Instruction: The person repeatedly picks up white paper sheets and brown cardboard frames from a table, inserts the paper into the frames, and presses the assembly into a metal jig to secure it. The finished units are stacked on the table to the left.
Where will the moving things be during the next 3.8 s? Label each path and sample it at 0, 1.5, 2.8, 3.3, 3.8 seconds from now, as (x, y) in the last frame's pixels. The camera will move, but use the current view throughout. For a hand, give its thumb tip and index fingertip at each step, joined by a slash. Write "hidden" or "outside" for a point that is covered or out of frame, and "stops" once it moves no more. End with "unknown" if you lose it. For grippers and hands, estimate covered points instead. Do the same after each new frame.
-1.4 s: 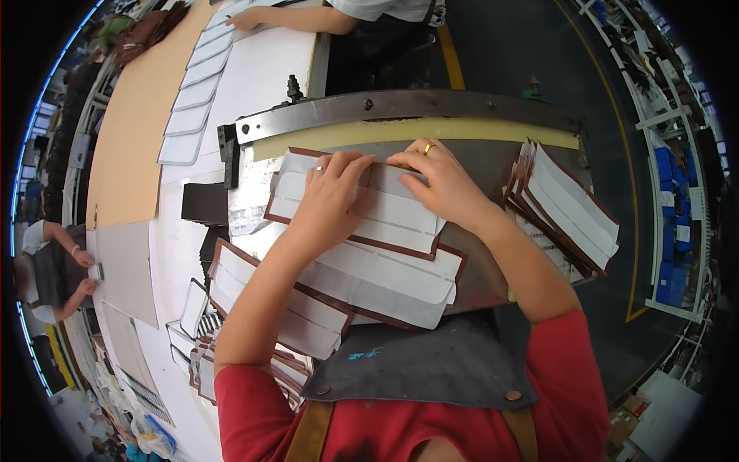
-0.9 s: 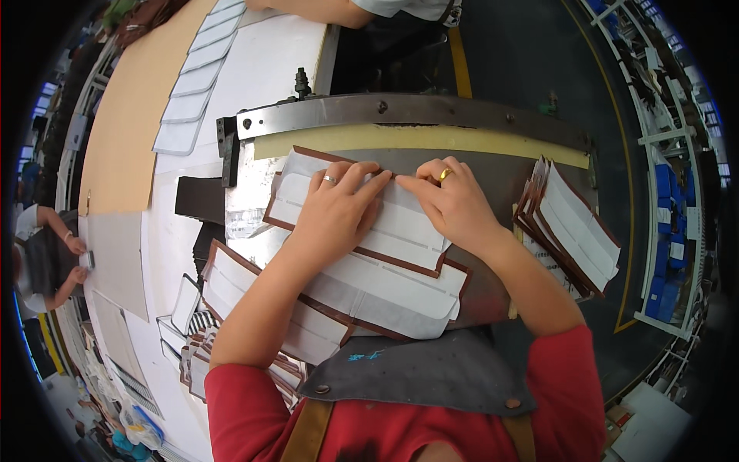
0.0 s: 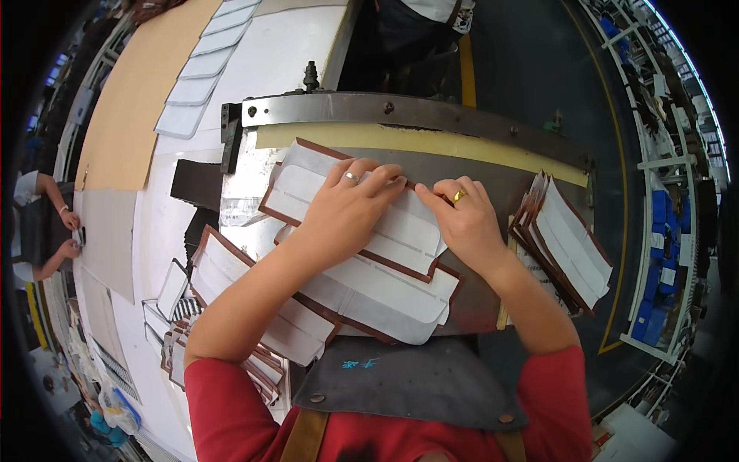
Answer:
white panel with brown edges: (353, 211) (360, 211) (355, 206) (479, 168) (441, 265)
left hand: (373, 208)/(404, 179) (406, 224)/(440, 200) (339, 242)/(349, 213) (350, 262)/(363, 230) (370, 221)/(371, 202)
right hand: (438, 206)/(425, 191) (455, 220)/(452, 206) (378, 175)/(383, 153) (516, 163)/(511, 153) (515, 265)/(507, 255)

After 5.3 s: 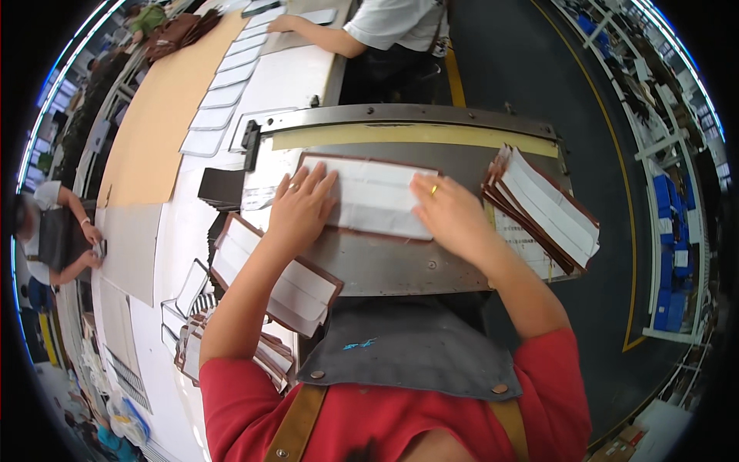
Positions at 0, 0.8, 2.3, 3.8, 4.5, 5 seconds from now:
white panel with brown edges: (372, 199) (368, 155) (360, 159) (371, 155) stops
left hand: (327, 197)/(334, 172) (335, 158)/(334, 133) (326, 159)/(313, 135) unknown
right hand: (419, 209)/(417, 184) (430, 158)/(417, 138) (336, 146)/(327, 135) (406, 156)/(401, 135) (409, 162)/(400, 142) (410, 164)/(400, 145)

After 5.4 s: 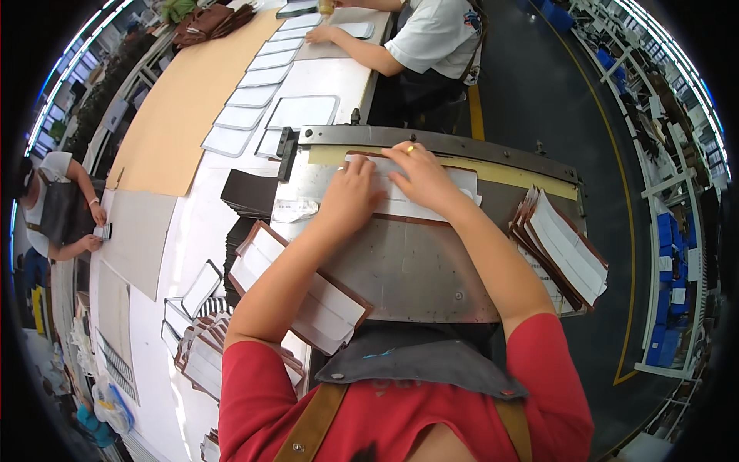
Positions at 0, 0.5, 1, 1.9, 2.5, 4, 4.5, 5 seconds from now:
white panel with brown edges: (408, 188) (405, 194) (426, 191) (572, 244) stops
white panel with brown edges: (300, 289) (300, 289) (300, 289) (319, 286) (401, 181) (412, 193) (408, 200) (406, 204)
left hand: (378, 192)/(379, 163) (374, 189)/(356, 157) (320, 245)/(327, 220) (334, 255)/(336, 252) (365, 182)/(363, 159) (371, 187)/(371, 165) (366, 180)/(362, 164) (369, 171)/(376, 152)
right hand: (394, 170)/(388, 158) (467, 188)/(461, 179) (494, 198)/(501, 199) (418, 272)/(415, 256) (466, 156)/(468, 153) (458, 202)/(459, 184) (388, 177)/(383, 166) (422, 183)/(429, 175)

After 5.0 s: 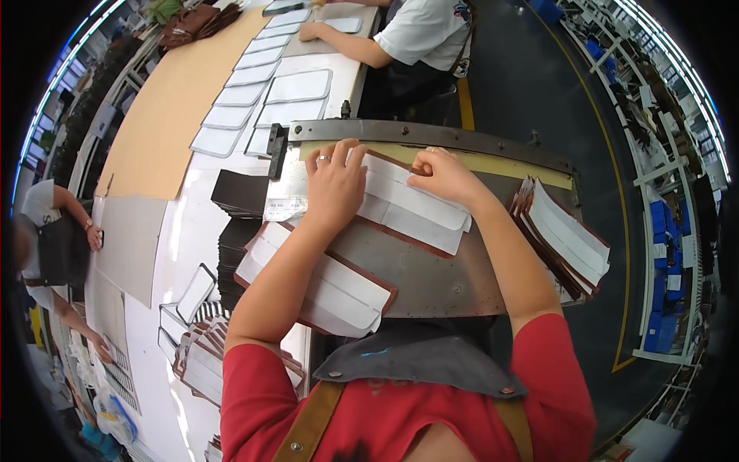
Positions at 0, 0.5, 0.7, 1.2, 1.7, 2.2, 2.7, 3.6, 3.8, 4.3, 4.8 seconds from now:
white panel with brown edges: (398, 199) (400, 171) (403, 170) (404, 176) (407, 177) (403, 179) (406, 178) (569, 241) stops
white panel with brown edges: (316, 282) (316, 282) (316, 282) (316, 282) (316, 282) (316, 282) (316, 282) (304, 288) (343, 267) (408, 187) (402, 173)
left hand: (360, 167)/(366, 147) (380, 193)/(379, 176) (382, 185)/(384, 157) (387, 185)/(390, 157) (390, 186)/(393, 159) (379, 173)/(366, 143) (366, 171)/(352, 144) (325, 280)/(329, 277) (342, 235)/(345, 232) (392, 189)/(402, 181) (370, 182)/(366, 157)
right hand: (414, 177)/(420, 168) (431, 189)/(430, 189) (442, 183)/(440, 163) (445, 182)/(443, 160) (441, 172)/(436, 154) (390, 159)/(379, 148) (472, 168)/(479, 167) (616, 266)/(618, 265) (525, 236)/(526, 218) (460, 167)/(462, 166) (457, 151)/(466, 150)

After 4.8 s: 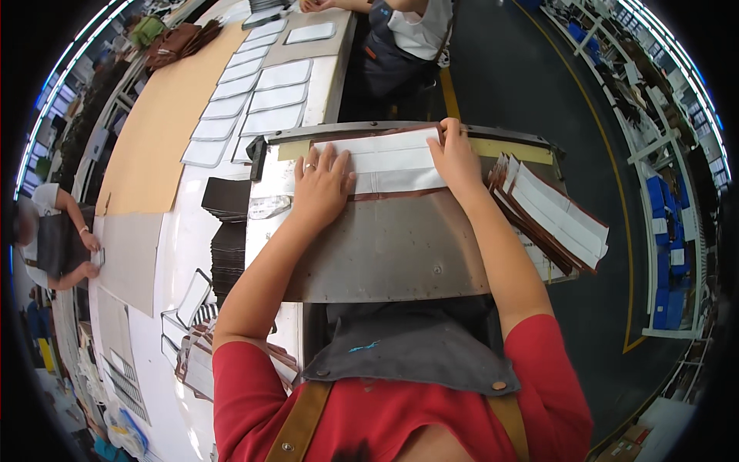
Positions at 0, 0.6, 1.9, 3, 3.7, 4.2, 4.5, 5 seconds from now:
white panel with brown edges: (380, 164) (387, 168) (372, 177) (384, 158) (384, 158) (389, 167) stops
left hand: (348, 174)/(343, 151) (355, 169)/(352, 145) (338, 159)/(328, 143) (358, 179)/(373, 167) (356, 178)/(372, 167) (356, 172)/(364, 154) (361, 168)/(369, 148) (364, 166)/(368, 146)
right hand: (432, 137)/(441, 135) (439, 163)/(437, 144) (402, 166)/(397, 146) (413, 184)/(422, 190) (413, 194)/(397, 179) (414, 168)/(410, 147) (419, 166)/(416, 146) (402, 166)/(396, 146)

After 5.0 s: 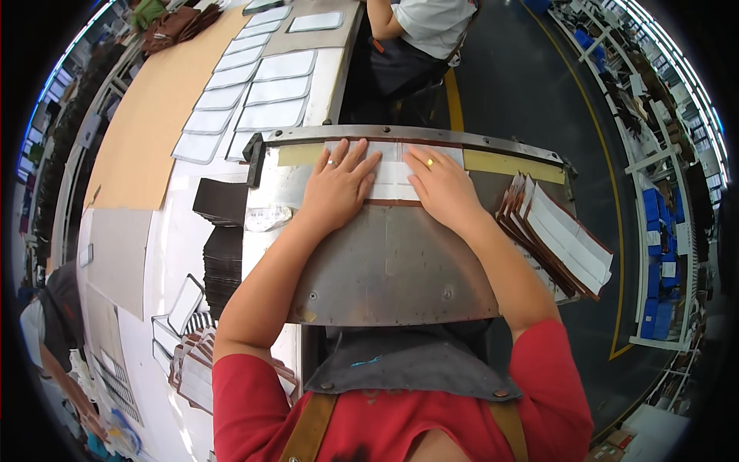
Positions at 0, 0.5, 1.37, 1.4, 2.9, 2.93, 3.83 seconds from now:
white panel with brown edges: (396, 173) (395, 180) (390, 185) (389, 185) (555, 239) (555, 239) (510, 255)
stack of brown-edged white panels: (555, 240) (555, 240) (555, 240) (555, 240) (539, 241) (540, 240) (504, 265)
left hand: (371, 176)/(375, 153) (363, 182)/(373, 161) (357, 181)/(347, 151) (357, 181)/(345, 150) (472, 263)/(479, 229) (480, 251)/(484, 215) (489, 307)/(486, 307)
right hand: (412, 178)/(406, 156) (435, 187)/(429, 166) (372, 167)/(363, 154) (374, 168)/(363, 156) (614, 256)/(617, 246) (612, 253)/(614, 242) (506, 253)/(505, 223)

